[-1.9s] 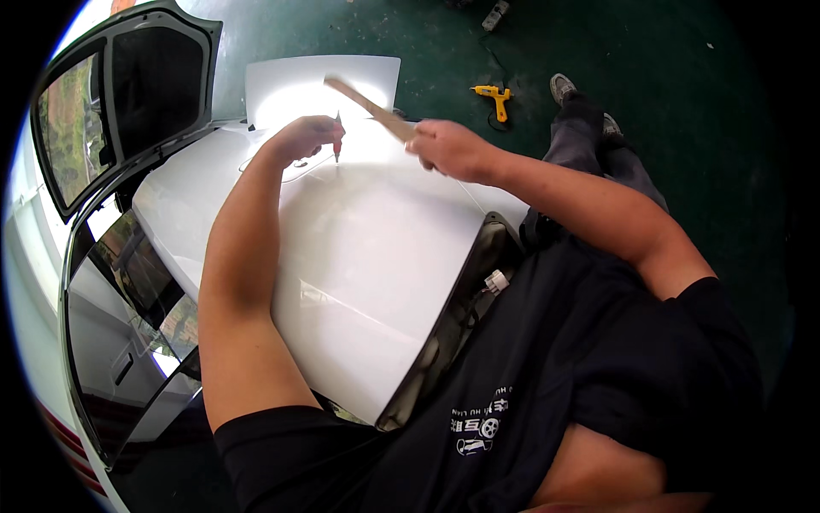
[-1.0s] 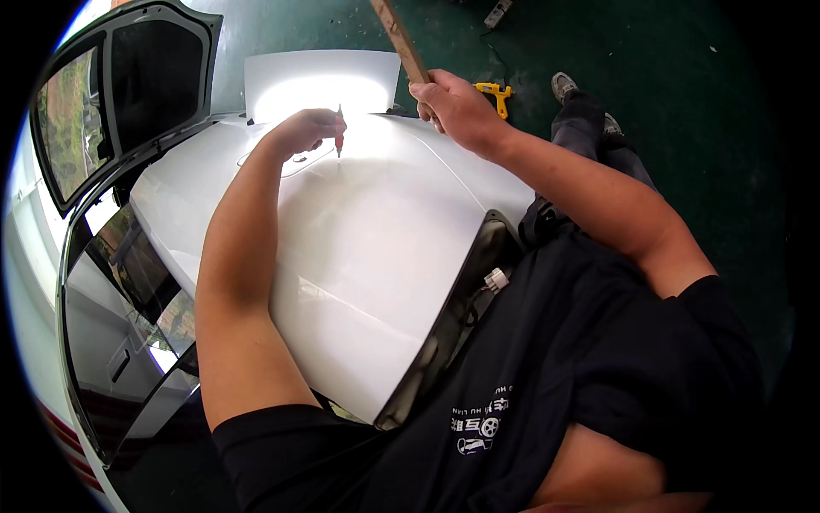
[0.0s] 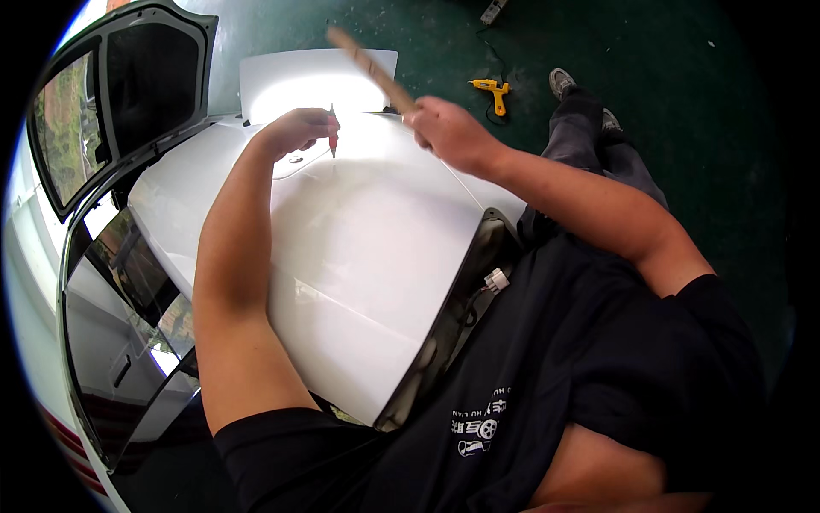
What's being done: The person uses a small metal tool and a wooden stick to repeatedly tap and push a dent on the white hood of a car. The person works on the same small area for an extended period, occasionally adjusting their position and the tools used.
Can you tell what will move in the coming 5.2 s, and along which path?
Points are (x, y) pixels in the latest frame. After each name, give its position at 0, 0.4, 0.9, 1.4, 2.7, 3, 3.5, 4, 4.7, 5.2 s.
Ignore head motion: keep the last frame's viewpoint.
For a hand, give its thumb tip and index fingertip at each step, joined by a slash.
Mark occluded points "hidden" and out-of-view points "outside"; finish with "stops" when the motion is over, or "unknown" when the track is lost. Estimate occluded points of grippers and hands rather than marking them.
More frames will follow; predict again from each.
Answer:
flat wooden stick: (379, 77) (384, 56) (370, 90) (377, 80) (374, 112) (373, 115) (403, 58) (377, 105) (376, 96) (383, 74)
right hand: (404, 114)/(409, 124) (410, 107)/(411, 117) (402, 133)/(411, 141) (402, 124)/(410, 133) (405, 143)/(412, 157) (405, 134)/(417, 148) (412, 107)/(416, 121) (406, 131)/(417, 143) (405, 134)/(414, 145) (407, 122)/(414, 134)

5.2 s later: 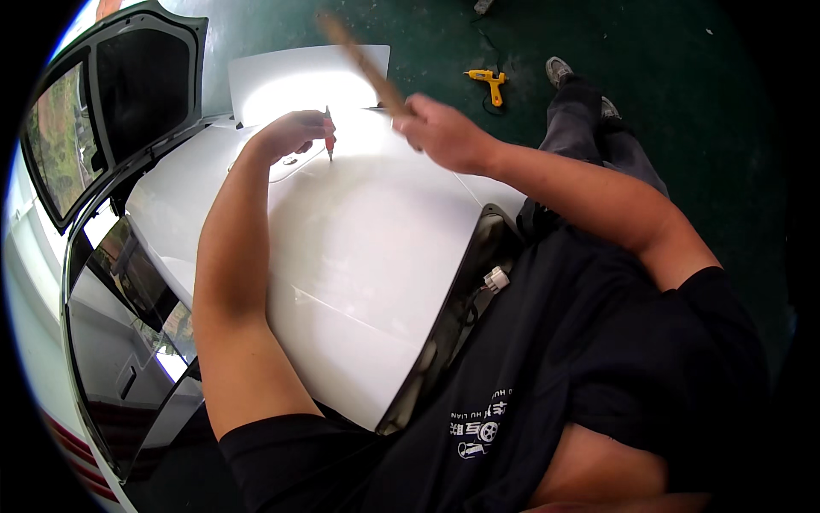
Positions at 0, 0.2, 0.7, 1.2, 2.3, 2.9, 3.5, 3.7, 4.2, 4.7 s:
flat wooden stick: (370, 72) (376, 56) (366, 120) (379, 61) (363, 95) (369, 66) (368, 62) (367, 71) (361, 117) (383, 56)
right hand: (397, 119)/(404, 131) (400, 103)/(407, 117) (399, 129)/(411, 137) (402, 100)/(410, 115) (397, 127)/(413, 141) (400, 114)/(410, 129) (396, 113)/(406, 128) (399, 113)/(409, 128) (399, 141)/(415, 147) (405, 109)/(412, 124)

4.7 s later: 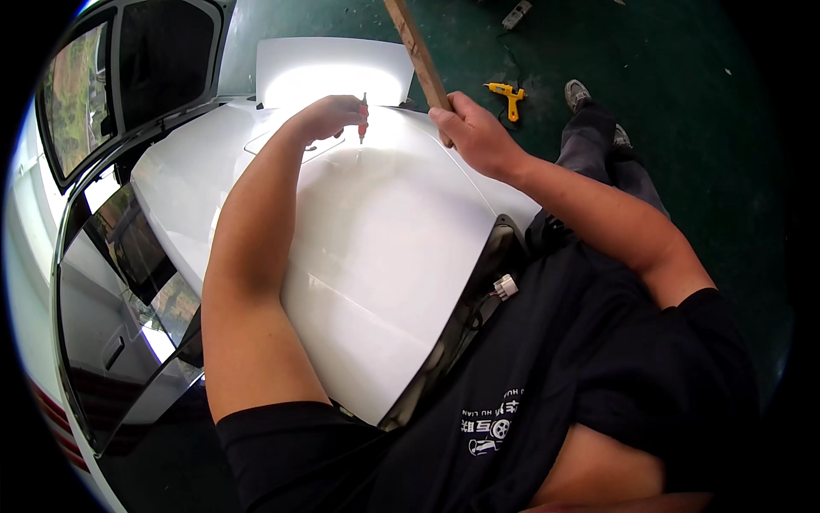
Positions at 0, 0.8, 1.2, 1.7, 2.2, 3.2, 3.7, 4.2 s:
red and metal tap-down punch: (363, 121) (353, 124) (350, 122) (346, 126) (350, 126) (363, 121) stops
flat wooden stick: (419, 56) (397, 93) (416, 54) (383, 102) (393, 95) (417, 52) (393, 110) (418, 55)
left hand: (365, 120)/(367, 121) (355, 120)/(359, 122) (351, 119)/(354, 120) (346, 121)/(352, 121) (350, 121)/(354, 123) (364, 116)/(365, 116) stops
right hand: (434, 111)/(438, 127) (427, 126)/(436, 139) (428, 110)/(433, 124) (420, 135)/(430, 146) (422, 127)/(432, 137) (435, 101)/(440, 113) (425, 139)/(438, 148) (435, 108)/(438, 124)

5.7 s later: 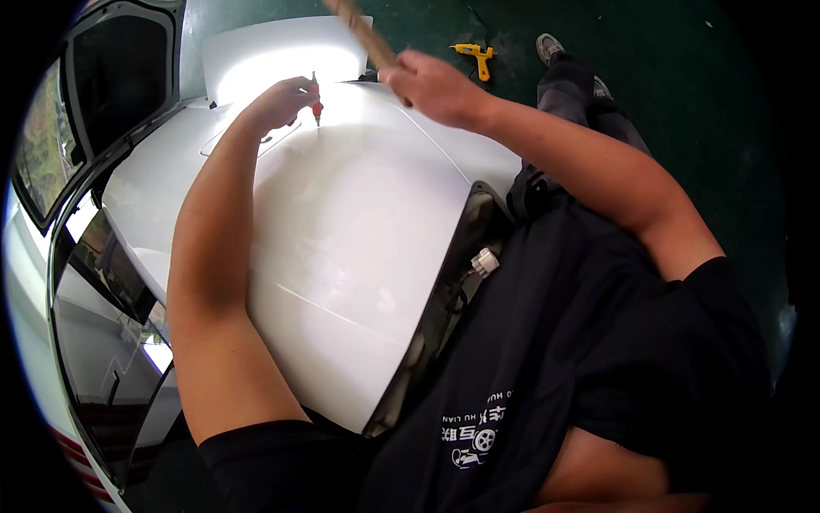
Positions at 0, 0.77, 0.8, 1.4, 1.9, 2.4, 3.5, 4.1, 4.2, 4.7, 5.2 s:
red and metal tap-down punch: (316, 101) (303, 87) (300, 84) hidden hidden hidden (279, 116) (299, 112) stops
flat wooden stick: (368, 37) (389, 41) (406, 22) (697, 166) (666, 2) (602, 65) (486, 30) (344, 4) (340, 24) (334, 55) (349, 19)
left hand: (314, 95)/(314, 95) (304, 82)/(304, 85) (300, 77)/(300, 82) (390, 75)/(388, 88) (544, 237)/(546, 240) (562, 278)/(567, 281) (279, 111)/(280, 109) (301, 108)/(300, 104) stops
right hand: (383, 74)/(393, 85) (421, 67)/(429, 80) (435, 52)/(441, 67) (698, 148)/(687, 171) (672, 9)/(682, 26) (616, 77)/(619, 94) (509, 67)/(504, 83) (370, 50)/(374, 72) (362, 71)/(372, 87) (367, 88)/(379, 102) (372, 70)/(379, 87)

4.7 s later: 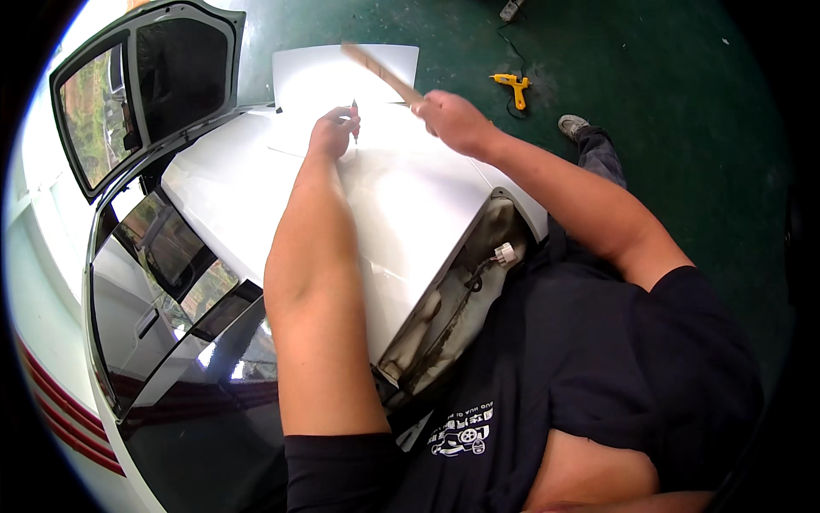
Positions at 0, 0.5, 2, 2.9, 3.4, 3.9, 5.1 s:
red and metal tap-down punch: (355, 123) (359, 124) (355, 116) (324, 121) (336, 128) (337, 124) (328, 134)
flat wooden stick: (388, 78) (401, 50) (426, 64) hidden hidden hidden (380, 116)
left hand: (358, 118)/(355, 115) (361, 118)/(358, 115) (359, 110)/(356, 109) (326, 118)/(322, 117) (336, 116)/(327, 113) (344, 113)/(336, 110) (331, 125)/(328, 122)
right hand: (414, 106)/(423, 118) (418, 92)/(424, 106) (424, 88)/(428, 103) (418, 85)/(425, 101) (401, 75)/(416, 96) (408, 64)/(420, 89) (401, 111)/(418, 133)

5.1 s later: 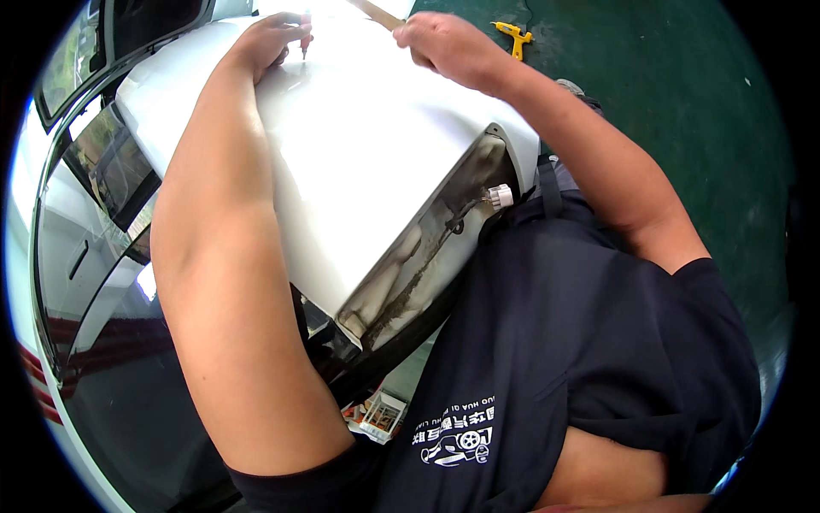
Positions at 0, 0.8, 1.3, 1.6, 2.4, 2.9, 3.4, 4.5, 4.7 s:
flat wooden stick: (378, 14) (411, 7) (408, 9) (396, 19) hidden hidden (403, 30) hidden hidden
right hand: (406, 12)/(419, 43) (410, 4)/(421, 36) (411, 11)/(421, 40) (411, 8)/(418, 36) outside/(435, 1) (411, 9)/(423, 31) (399, 13)/(418, 40) (406, 5)/(414, 36) (410, 16)/(417, 42)

